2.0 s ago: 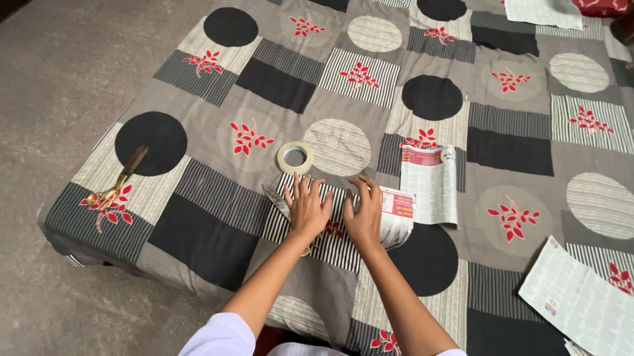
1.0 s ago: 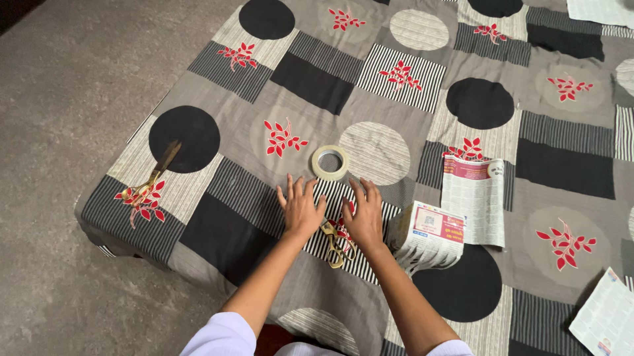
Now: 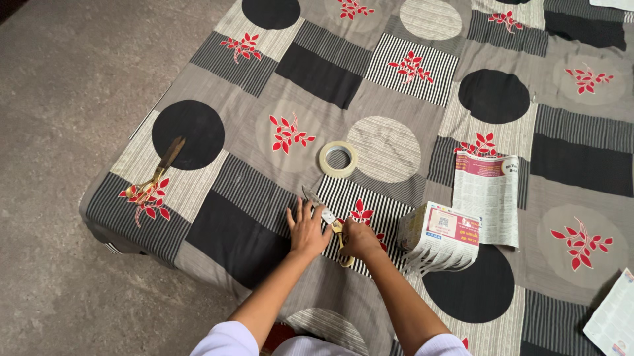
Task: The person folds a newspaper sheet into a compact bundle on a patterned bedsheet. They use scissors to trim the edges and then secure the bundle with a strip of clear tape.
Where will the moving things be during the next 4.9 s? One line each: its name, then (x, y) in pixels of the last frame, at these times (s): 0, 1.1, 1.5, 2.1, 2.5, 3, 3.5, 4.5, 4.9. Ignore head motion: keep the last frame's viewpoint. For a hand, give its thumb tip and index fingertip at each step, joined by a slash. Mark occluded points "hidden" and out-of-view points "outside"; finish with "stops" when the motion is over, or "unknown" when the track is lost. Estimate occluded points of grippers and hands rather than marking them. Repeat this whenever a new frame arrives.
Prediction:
gold-handled scissors with silver blades: (334, 223) (348, 226) (351, 214) (348, 209) (346, 214) (348, 219) stops
strip of clear tape: hidden hidden hidden hidden hidden (319, 190) (352, 202) (368, 206) (377, 211)
left hand: (330, 227)/(321, 207) (319, 197)/(310, 182) (319, 194)/(309, 180) (315, 186)/(312, 183) (315, 188)/(311, 185) (323, 189)/(323, 187) (349, 203)/(350, 201) (354, 206)/(358, 202) (371, 212)/(370, 209)
right hand: (343, 256)/(348, 232) (351, 238)/(361, 256) (352, 227)/(360, 244) (349, 222)/(365, 235) (343, 236)/(357, 238) (350, 214)/(354, 204) (357, 219)/(357, 204) (375, 218)/(377, 211) (386, 218)/(387, 214)

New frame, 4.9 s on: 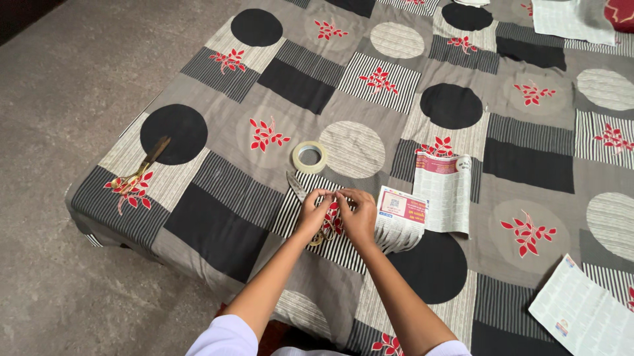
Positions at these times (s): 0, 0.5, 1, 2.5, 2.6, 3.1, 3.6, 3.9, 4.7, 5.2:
strip of clear tape: (334, 193) (339, 193) (370, 195) (436, 205) (437, 206) (433, 210) (430, 211) (429, 211) (435, 212) hidden
left hand: (331, 196)/(331, 195) (336, 196)/(334, 194) (362, 197)/(356, 196) (417, 220)/(414, 195) (420, 221)/(418, 197) (425, 224)/(425, 199) (425, 226)/(432, 203) (423, 226)/(430, 207) (422, 226)/(427, 210) (420, 226)/(424, 210)
right hand: (338, 195)/(340, 192) (345, 195)/(346, 191) (374, 196)/(377, 193) (441, 209)/(443, 211) (442, 210)/(444, 212) (438, 213)/(438, 211) (434, 213)/(438, 217) (433, 214)/(436, 219) (443, 216)/(438, 216) (450, 216)/(440, 214)

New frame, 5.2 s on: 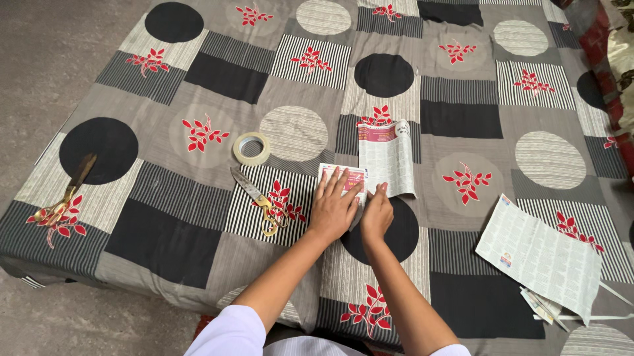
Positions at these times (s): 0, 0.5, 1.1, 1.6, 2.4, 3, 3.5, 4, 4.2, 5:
fringed newspaper bundle: (347, 194) (346, 194) (342, 197) (340, 195) (342, 206) (338, 214) (336, 209) stops
left hand: (357, 200)/(360, 184) (356, 200)/(359, 184) (315, 187)/(311, 177) (312, 188)/(311, 185) (322, 186)/(322, 198) (322, 184)/(318, 206) (325, 184)/(318, 196) (323, 182)/(320, 207) (324, 182)/(319, 206) (320, 182)/(320, 189)
right hand: (384, 185)/(378, 185) (382, 186)/(378, 184) (381, 184)/(367, 192) (375, 185)/(365, 194) (378, 181)/(369, 208) (373, 180)/(363, 209) (372, 178)/(361, 206) (369, 180)/(361, 207) (368, 180)/(363, 203) (362, 177)/(365, 182)

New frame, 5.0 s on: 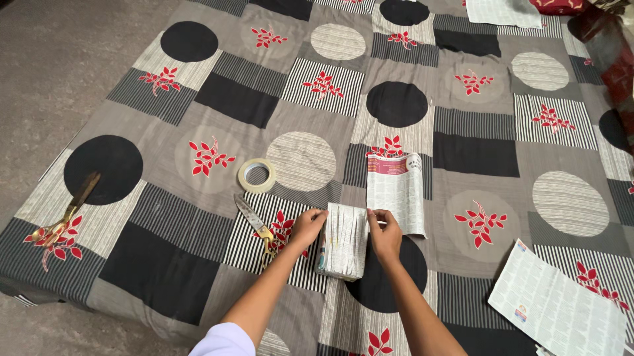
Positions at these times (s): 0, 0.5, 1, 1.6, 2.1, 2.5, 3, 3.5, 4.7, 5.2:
left hand: (326, 213)/(325, 219) (335, 217)/(329, 233) (341, 237)/(334, 240) (344, 241)/(331, 246) (347, 239)/(341, 245) (343, 239)/(340, 244) (344, 237)/(341, 244) (345, 237)/(342, 244) (351, 226)/(348, 240) (354, 235)/(350, 243)
right hand: (370, 212)/(373, 216) (362, 212)/(364, 228) (349, 235)/(354, 243) (349, 239)/(363, 247) (350, 241)/(364, 247) (351, 240)/(367, 246) (351, 241)/(361, 248) (355, 239)/(357, 244) (355, 234)/(358, 244) (350, 242)/(347, 250)

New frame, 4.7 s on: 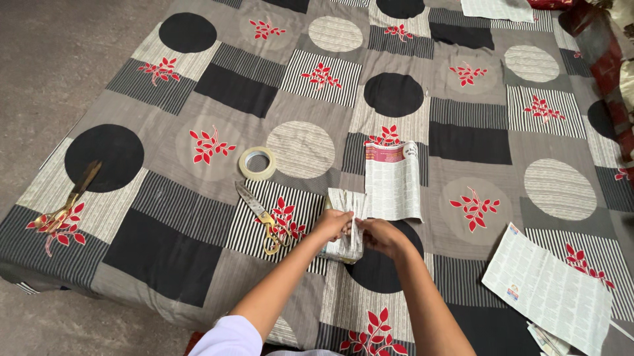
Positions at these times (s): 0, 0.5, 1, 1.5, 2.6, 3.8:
left hand: (353, 213)/(350, 227) (356, 222)/(352, 230) (355, 224)/(351, 231) (352, 226)/(347, 231) (350, 230)/(343, 236) (349, 217)/(349, 225)
right hand: (356, 220)/(360, 230) (352, 228)/(349, 236) (351, 232)/(351, 240) (358, 221)/(352, 224) (353, 222)/(353, 226) (354, 221)/(359, 226)

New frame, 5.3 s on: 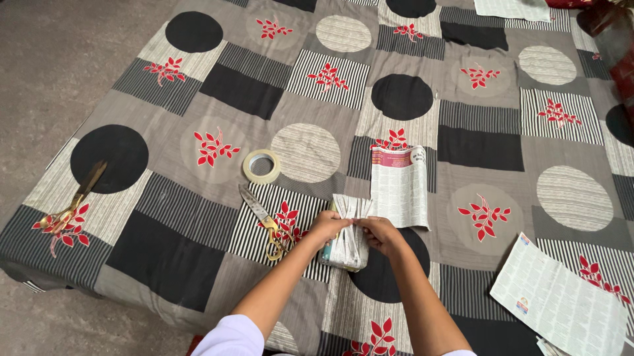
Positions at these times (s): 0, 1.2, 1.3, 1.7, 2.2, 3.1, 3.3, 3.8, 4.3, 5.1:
left hand: (350, 221)/(342, 226) (353, 210)/(347, 225) (355, 212)/(352, 227) (358, 221)/(354, 229) (360, 227)/(356, 235) (357, 233)/(349, 239) (357, 235)/(351, 243) (359, 235)/(356, 241) (357, 232)/(350, 238) (357, 230)/(352, 236)
right hand: (357, 220)/(364, 226) (362, 216)/(369, 224) (361, 218)/(371, 228) (359, 227)/(367, 239) (357, 233)/(364, 244) (361, 227)/(363, 237) (362, 229)/(358, 233) (360, 226)/(357, 232) (357, 223)/(356, 230) (356, 219)/(356, 224)

